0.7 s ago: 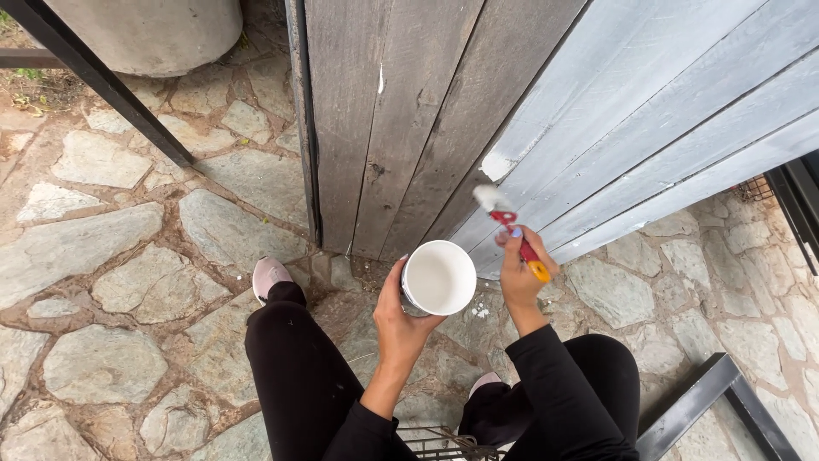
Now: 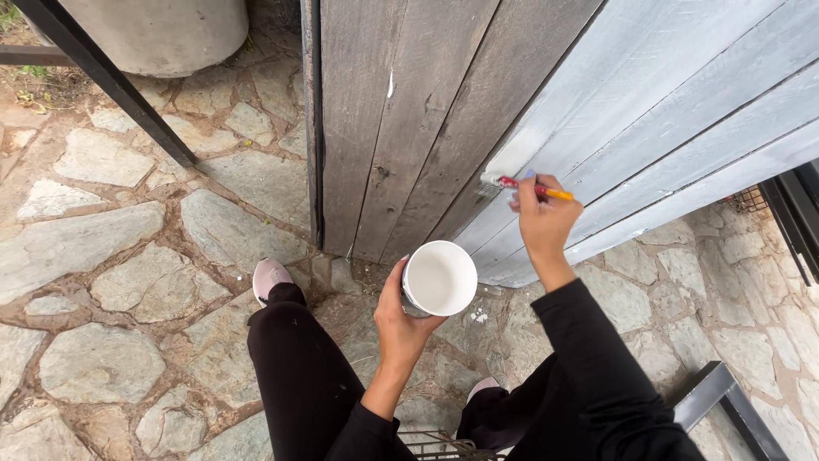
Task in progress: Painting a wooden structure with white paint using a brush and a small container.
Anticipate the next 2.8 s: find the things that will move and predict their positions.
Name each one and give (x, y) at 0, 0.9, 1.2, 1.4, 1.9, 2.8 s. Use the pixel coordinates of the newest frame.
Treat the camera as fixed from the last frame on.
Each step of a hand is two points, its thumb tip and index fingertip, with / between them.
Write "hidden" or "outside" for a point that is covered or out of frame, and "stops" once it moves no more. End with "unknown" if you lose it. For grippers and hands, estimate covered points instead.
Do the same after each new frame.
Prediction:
paintbrush with red and yellow handle: (526, 187) (513, 209) (675, 120) (639, 152) (570, 182) (598, 210)
right hand: (533, 174)/(523, 192) (519, 200)/(510, 212) (692, 107)/(659, 121) (670, 146)/(641, 146) (582, 172)/(567, 186) (601, 265)/(595, 212)

